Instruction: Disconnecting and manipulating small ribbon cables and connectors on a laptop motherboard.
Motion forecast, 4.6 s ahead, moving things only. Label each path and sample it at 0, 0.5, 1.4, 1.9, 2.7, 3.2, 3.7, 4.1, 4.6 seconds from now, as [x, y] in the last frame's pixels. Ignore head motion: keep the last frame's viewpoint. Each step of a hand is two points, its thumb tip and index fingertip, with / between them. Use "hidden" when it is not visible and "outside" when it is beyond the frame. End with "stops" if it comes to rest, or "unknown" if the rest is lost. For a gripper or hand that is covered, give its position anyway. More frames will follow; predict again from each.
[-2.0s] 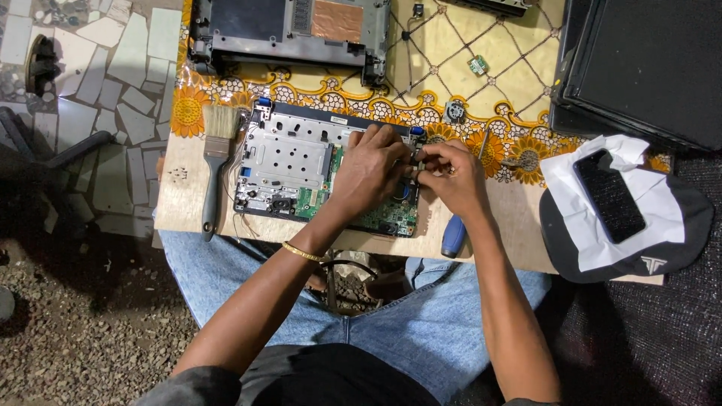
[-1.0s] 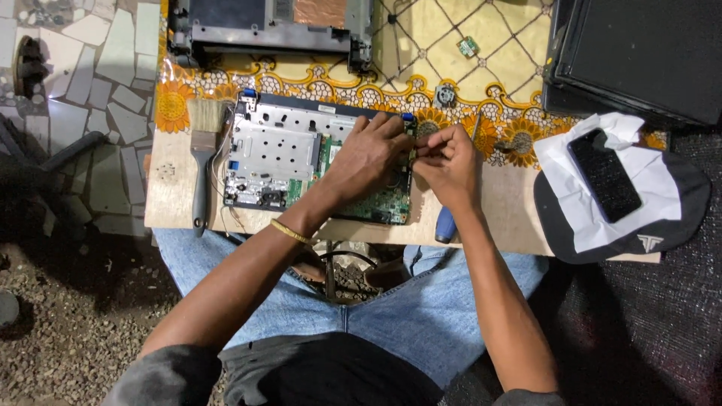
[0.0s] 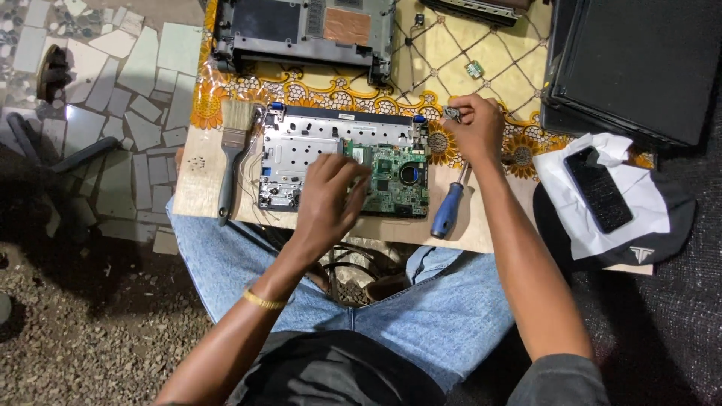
small round laptop cooling fan: [452, 114] [432, 182] [404, 164] [396, 166] [380, 175] hidden hidden hidden hidden
left hand: [365, 179]/[371, 174] [431, 201]/[426, 165] [394, 186]/[399, 178] [388, 175]/[382, 153] [402, 189]/[397, 153] [405, 181]/[406, 178] [397, 185]/[401, 181] [384, 185]/[384, 185] [394, 198]/[396, 201]
right hand: [441, 120]/[452, 104] [437, 165]/[439, 161] [403, 156]/[412, 140] [400, 159]/[403, 152] [410, 188]/[412, 168] [415, 181]/[415, 168] [412, 181]/[418, 170] [422, 164]/[436, 151] [413, 193]/[428, 170]

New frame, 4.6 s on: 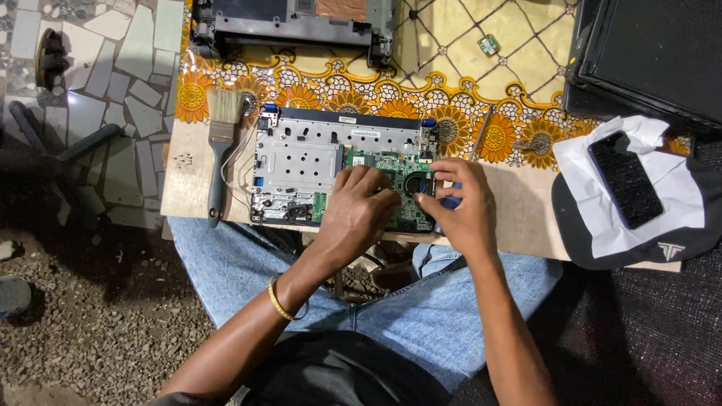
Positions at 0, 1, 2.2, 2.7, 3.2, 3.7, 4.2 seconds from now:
small round laptop cooling fan: hidden hidden [383, 207] [377, 204] [397, 188] [410, 184] [409, 184]
left hand: [395, 199]/[397, 203] [395, 198]/[394, 203] [393, 217]/[405, 203] [390, 213]/[387, 185] [418, 190]/[402, 175] [387, 176]/[383, 171] [398, 185]/[393, 182]
right hand: [416, 194]/[433, 168] [405, 194]/[424, 170] [409, 195]/[424, 173] [414, 190]/[430, 170] [419, 181]/[430, 168] [419, 184]/[423, 182] [406, 194]/[421, 182]

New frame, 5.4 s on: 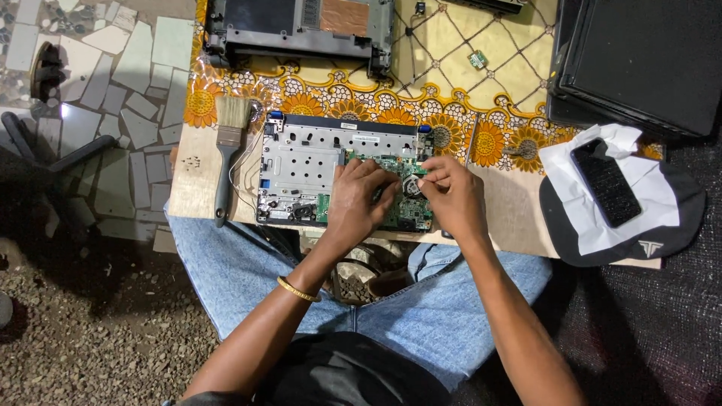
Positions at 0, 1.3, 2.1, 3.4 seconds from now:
left hand: [399, 182]/[397, 184] [398, 182]/[397, 182] [401, 183]/[399, 183] [402, 192]/[412, 180]
right hand: [424, 183]/[425, 169] [422, 190]/[424, 178] [421, 189]/[428, 176] [433, 185]/[446, 173]

